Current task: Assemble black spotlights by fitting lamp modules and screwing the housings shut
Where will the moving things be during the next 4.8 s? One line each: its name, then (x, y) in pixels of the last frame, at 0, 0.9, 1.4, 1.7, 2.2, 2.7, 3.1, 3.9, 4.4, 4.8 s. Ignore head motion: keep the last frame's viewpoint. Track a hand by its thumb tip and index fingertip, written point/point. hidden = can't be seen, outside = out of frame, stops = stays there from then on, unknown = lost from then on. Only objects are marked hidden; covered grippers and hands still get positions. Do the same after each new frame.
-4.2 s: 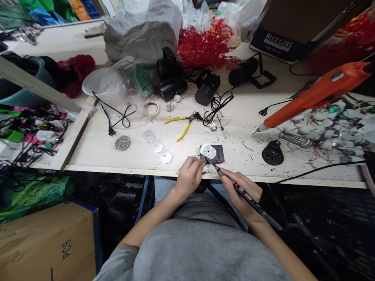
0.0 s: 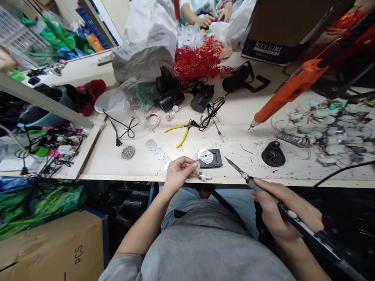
soldering iron: (287, 214) (253, 198) (252, 198) (247, 196) (243, 196) (241, 195) (239, 195) (242, 200) (241, 199) (240, 199)
right hand: (254, 188)/(253, 178) (229, 181)/(223, 174) (228, 181)/(222, 174) (225, 180)/(219, 173) (221, 180)/(217, 173) (219, 178)/(216, 173) (219, 177)/(214, 172) (223, 182)/(218, 174) stops

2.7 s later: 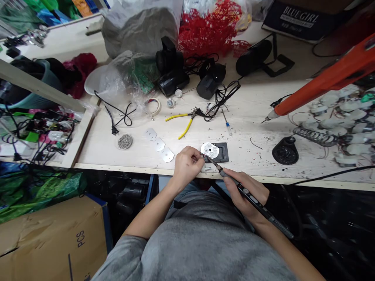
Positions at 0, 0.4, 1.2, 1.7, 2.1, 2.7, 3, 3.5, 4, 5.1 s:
soldering iron: (250, 197) (248, 196) (251, 203) (249, 201) (248, 200) (249, 200) (249, 200) (249, 197) (284, 208) (355, 167)
left hand: (199, 159)/(200, 160) (199, 159)/(200, 161) (200, 159)/(200, 161) (201, 158)/(201, 160) (202, 157)/(201, 161) (203, 156)/(202, 161) (203, 156)/(202, 161) (203, 156)/(202, 161) (203, 156)/(202, 161) (222, 161)/(218, 145)
right hand: (226, 176)/(223, 171) (225, 175)/(222, 170) (229, 181)/(226, 173) (228, 180)/(225, 173) (227, 181)/(224, 171) (226, 181)/(224, 172) (227, 180)/(224, 172) (229, 177)/(225, 171) (262, 181)/(259, 174) (252, 172)/(257, 178)

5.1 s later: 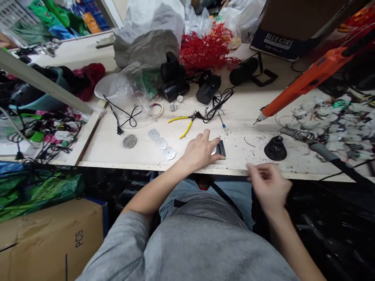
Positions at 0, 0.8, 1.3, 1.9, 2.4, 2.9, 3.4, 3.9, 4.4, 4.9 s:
dark rectangular support block: (219, 149) (216, 146) (217, 146) (212, 152) (207, 151) (207, 151) (207, 151) (210, 152) (206, 153) (201, 153)
small round motor with wired green circuit board: hidden (222, 163) (233, 155) (228, 156) (221, 145) (220, 144) (219, 144) (224, 149) (218, 151) (203, 150)
left hand: (220, 157)/(216, 143) (210, 147)/(208, 138) (217, 146)/(210, 142) (209, 147)/(204, 144) (202, 159)/(203, 156) (201, 159)/(203, 156) (208, 157)/(208, 149) (210, 157)/(212, 146) (210, 157)/(208, 145) (211, 158)/(207, 143)
right hand: (247, 165)/(252, 171) (218, 164)/(217, 161) (228, 158)/(230, 152) (223, 156)/(222, 151) (214, 148)/(218, 143) (214, 146)/(216, 142) (216, 145)/(212, 141) (219, 152)/(219, 147) (214, 155)/(215, 147) (211, 154)/(202, 159)

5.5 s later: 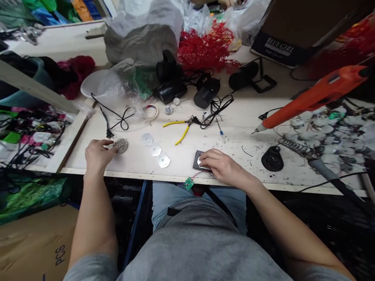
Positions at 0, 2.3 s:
orange electric screwdriver: (316, 95) (284, 150)
left hand: (117, 146)/(113, 145) (203, 163)/(205, 156)
right hand: (211, 163)/(198, 168) (336, 167)/(262, 124)

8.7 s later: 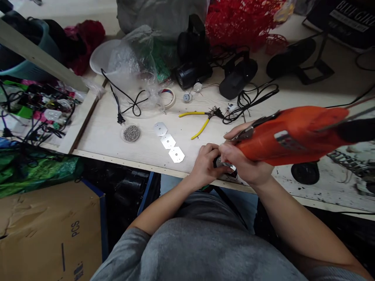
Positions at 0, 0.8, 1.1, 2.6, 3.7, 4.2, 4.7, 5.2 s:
orange electric screwdriver: hidden (338, 183) outside outside (296, 147) (298, 152) (288, 135) (248, 125)
dark rectangular support block: (220, 162) (231, 165) (231, 166) (229, 163) (225, 166) (226, 167) (224, 165) hidden

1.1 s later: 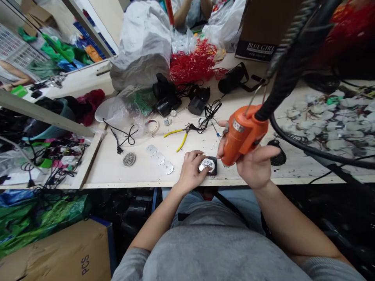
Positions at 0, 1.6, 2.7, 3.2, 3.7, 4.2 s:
orange electric screwdriver: (243, 134) (232, 140) (209, 137) (211, 140) (205, 133) (190, 132)
right hand: (277, 153)/(224, 137) (235, 142)/(206, 138) (227, 141)/(189, 143) (225, 156)/(191, 145) (216, 137)/(188, 140) (198, 128)/(175, 139)

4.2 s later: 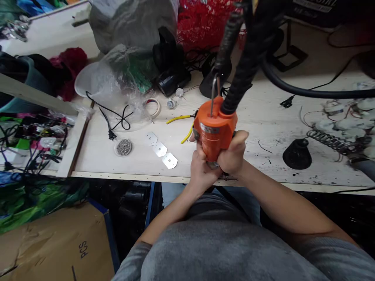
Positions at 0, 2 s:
orange electric screwdriver: (214, 129) (267, 135)
right hand: (236, 127)/(187, 135) (332, 158)/(230, 138)

